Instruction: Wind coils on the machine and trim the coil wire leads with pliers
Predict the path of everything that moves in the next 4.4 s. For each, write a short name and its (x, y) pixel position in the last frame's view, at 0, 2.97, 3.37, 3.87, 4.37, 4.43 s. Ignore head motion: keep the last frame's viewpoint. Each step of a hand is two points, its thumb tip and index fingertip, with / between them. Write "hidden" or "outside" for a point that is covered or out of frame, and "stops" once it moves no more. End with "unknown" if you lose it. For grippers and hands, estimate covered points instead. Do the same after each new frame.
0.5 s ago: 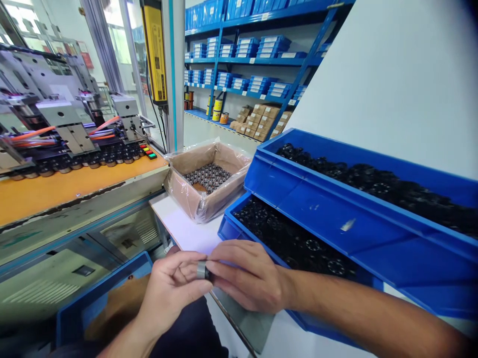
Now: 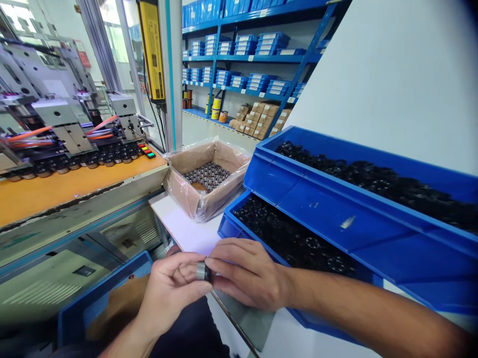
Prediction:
metal stator core ring: (201, 271) (146, 261) (188, 258) (206, 259) (208, 262) (211, 261)
black plastic end cap: hidden hidden (204, 259) (213, 259) (215, 262) (217, 262)
left hand: (212, 288)/(207, 259) (155, 271)/(157, 247) (201, 272)/(196, 246) (216, 272)/(213, 244) (216, 276)/(211, 248) (216, 272)/(210, 248)
right hand: (213, 281)/(208, 265) (309, 115)/(307, 135) (210, 268)/(208, 270) (221, 263)/(215, 255) (224, 273)/(219, 259) (224, 275)/(221, 258)

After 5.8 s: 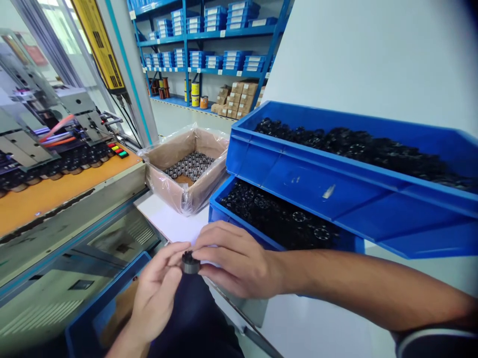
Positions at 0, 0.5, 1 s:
black plastic end cap: (189, 257) (191, 261) (189, 267)
left hand: (179, 265)/(187, 244) (186, 270)/(192, 262) (195, 282)/(192, 261)
right hand: (200, 267)/(195, 260) (203, 270)/(193, 264) (202, 276)/(186, 271)

